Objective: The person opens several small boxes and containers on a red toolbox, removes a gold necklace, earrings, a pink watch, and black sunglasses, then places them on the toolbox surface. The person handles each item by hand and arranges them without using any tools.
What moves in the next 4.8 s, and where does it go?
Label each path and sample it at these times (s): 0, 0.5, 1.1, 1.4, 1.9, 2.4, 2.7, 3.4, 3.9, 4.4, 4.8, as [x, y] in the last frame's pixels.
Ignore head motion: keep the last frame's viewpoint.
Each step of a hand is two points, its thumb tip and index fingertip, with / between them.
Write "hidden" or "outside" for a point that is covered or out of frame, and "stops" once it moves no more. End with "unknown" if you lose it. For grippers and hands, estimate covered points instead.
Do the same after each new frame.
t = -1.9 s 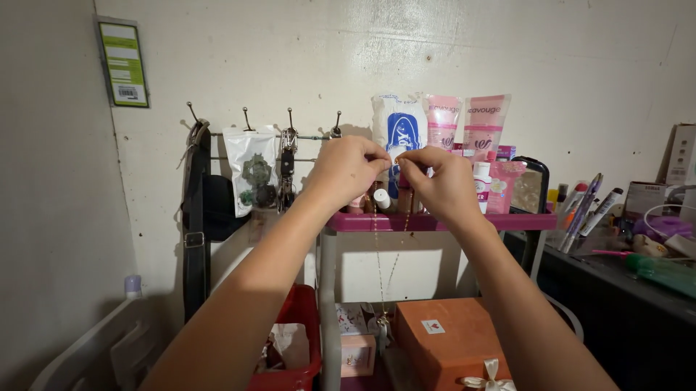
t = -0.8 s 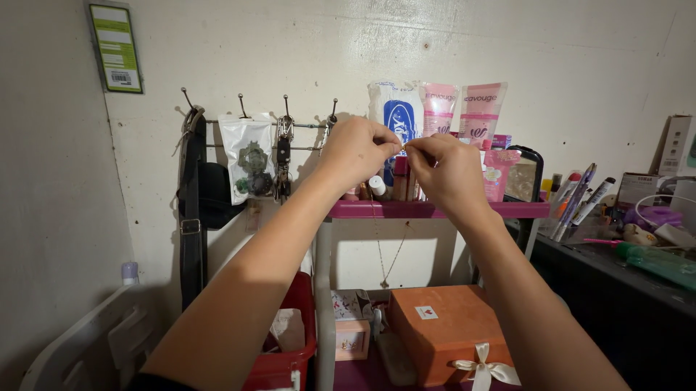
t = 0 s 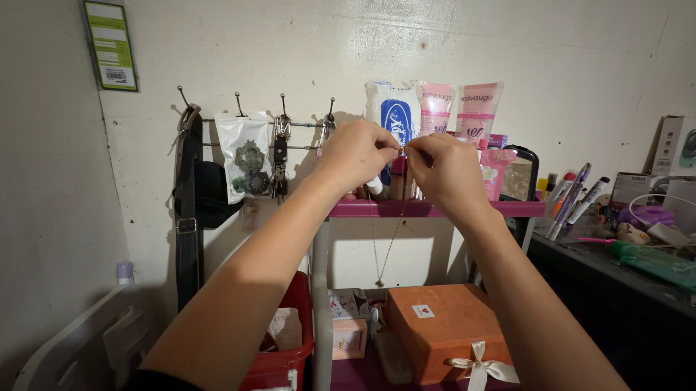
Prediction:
gold pendant necklace: [387, 223] [383, 225] [387, 226] [386, 226] [387, 228] [383, 236] [376, 236] [377, 237] [380, 249] [375, 256] [375, 256]
left hand: [390, 157]/[393, 152] [397, 151]/[396, 148] [394, 152]/[395, 149] [397, 152]/[397, 150] [398, 154]/[399, 150] [370, 176]/[374, 176] [364, 179]/[373, 178] [363, 178]/[371, 175] [359, 174]/[368, 160] [356, 304]/[355, 301] outside
right hand: [410, 152]/[409, 145] [412, 151]/[412, 145] [411, 154]/[411, 149] [411, 154]/[412, 148] [411, 150]/[412, 149] [395, 176]/[396, 170] [395, 189]/[394, 180] [395, 196]/[394, 184] [403, 209]/[406, 199] [379, 334]/[375, 319] outside

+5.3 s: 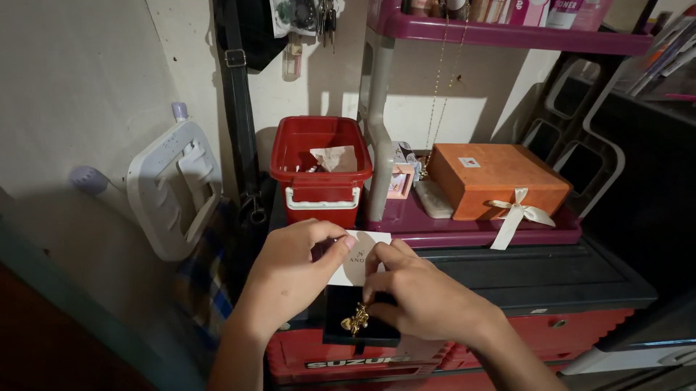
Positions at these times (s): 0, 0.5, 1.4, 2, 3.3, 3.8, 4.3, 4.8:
gold charm bracelet: [356, 318] [372, 270] [438, 228] [481, 234] [472, 285] [475, 278] stops
left hand: [350, 241]/[346, 236] [367, 241]/[372, 243] [436, 218]/[431, 224] [469, 212]/[466, 219] [462, 258]/[463, 254] [468, 231]/[465, 230] [418, 185]/[414, 185] [384, 187]/[386, 188]
right hand: [377, 318]/[370, 302] [382, 257]/[379, 253] [470, 229]/[448, 208] [512, 235]/[501, 227] [489, 265]/[485, 257] [492, 237]/[493, 229] [432, 200]/[432, 186] [419, 192]/[415, 170]

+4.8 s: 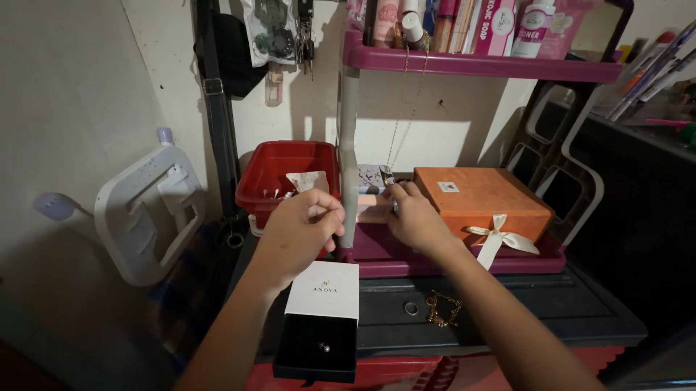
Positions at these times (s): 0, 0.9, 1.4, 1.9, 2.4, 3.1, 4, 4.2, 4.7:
pink hinged jewelry case with clear windows: [373, 209] [409, 250] [429, 232] [442, 235] [442, 245] [437, 256] [424, 229] [422, 228] [430, 231]
left hand: [339, 215]/[343, 216] [386, 215]/[391, 238] [420, 229]/[418, 222] [443, 226]/[420, 194] [439, 240]/[448, 206] [433, 256]/[435, 226] [434, 246]/[435, 215] [433, 250]/[430, 216] [402, 224]/[420, 230]
right hand: [390, 218]/[387, 196] [444, 235]/[434, 212] [460, 230]/[461, 209] [457, 242]/[446, 235] [456, 249]/[445, 227] [454, 258]/[437, 238] [440, 256]/[442, 236] [434, 254]/[445, 241] [473, 214]/[480, 200]

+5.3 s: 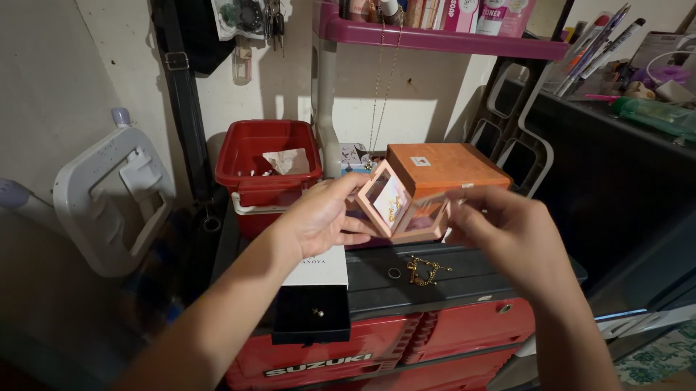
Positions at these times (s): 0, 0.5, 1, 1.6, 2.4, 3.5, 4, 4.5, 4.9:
pink hinged jewelry case with clear windows: [400, 210] [360, 237] [318, 244] [315, 242] [291, 223] stops
pale pink earring card: [390, 202] [358, 231] [324, 258] [320, 239] [323, 236] [350, 206] [363, 203] [367, 202] [359, 201]
gold stud earring: [396, 203] [364, 234] [333, 256] [333, 251] [333, 245] [354, 202] hidden hidden hidden
gold stud earring: [390, 214] [353, 239] [317, 259] [318, 251] [319, 242] hidden hidden hidden hidden
left hand: [366, 176]/[382, 192] [339, 188]/[354, 214] [312, 194]/[322, 214] [307, 205]/[318, 218] [293, 228]/[285, 217] [348, 210]/[341, 200] [366, 214]/[359, 206] [360, 209]/[354, 202] [347, 208]/[346, 204]
right hand: [459, 207]/[452, 199] [416, 262]/[407, 230] [349, 275]/[348, 264] [339, 232]/[343, 221] [352, 226]/[352, 222] [381, 215]/[380, 193] [379, 213]/[375, 207] [380, 211]/[379, 200] [388, 203]/[385, 196]

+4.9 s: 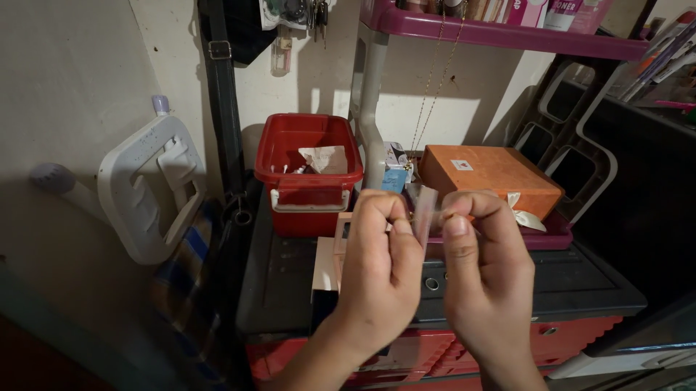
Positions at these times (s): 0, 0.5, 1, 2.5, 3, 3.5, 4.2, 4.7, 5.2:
pale pink earring card: [425, 215] [368, 230] [375, 260] [394, 274] [373, 263] [403, 245] [431, 238] [423, 242] [435, 261]
gold stud earring: hidden hidden hidden hidden [365, 265] [390, 243] [421, 235] [430, 241] [439, 247]
left hand: [406, 220]/[405, 216] [371, 234]/[360, 237] [366, 260]/[356, 263] [404, 239]/[399, 233] [357, 258]/[353, 252] [389, 250]/[374, 238] [418, 236]/[414, 225] [417, 232]/[407, 226] [434, 249]/[430, 248]
right hand: [453, 217]/[448, 209] [401, 223]/[392, 226] [405, 245]/[404, 251] [437, 271]/[433, 262] [386, 259]/[386, 264] [420, 252]/[415, 256] [444, 254]/[439, 254] [461, 265]/[440, 256] [447, 254]/[449, 239]

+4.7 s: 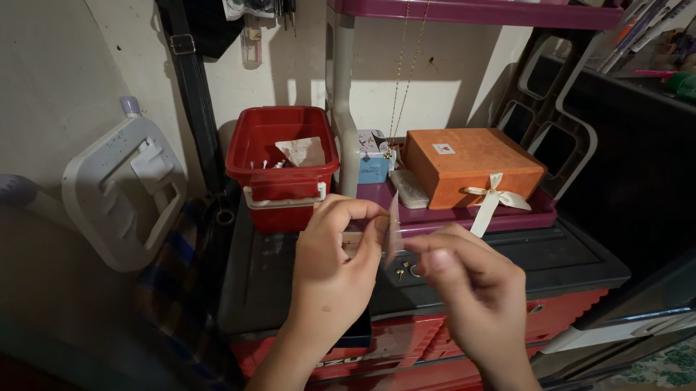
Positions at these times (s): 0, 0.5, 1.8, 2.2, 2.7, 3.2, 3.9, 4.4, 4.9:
pale pink earring card: [393, 228] [406, 248] [337, 262] [335, 263] [342, 266] stops
gold stud earring: [400, 227] [409, 232] hidden hidden hidden hidden hidden [403, 278] [403, 278]
left hand: [385, 219]/[376, 213] [403, 235]/[400, 234] [323, 237]/[317, 234] [322, 240]/[318, 238] [391, 272]/[390, 265] [387, 278]/[387, 280] [425, 249]/[414, 252] [393, 219]/[393, 216] [374, 184]/[370, 186]
right hand: [431, 249]/[411, 242] [415, 239]/[417, 224] [373, 226]/[368, 233] [391, 225]/[387, 226] [412, 259]/[410, 248] [410, 265]/[404, 253] [418, 257]/[412, 243] [426, 162]/[422, 157] [378, 168]/[375, 119]

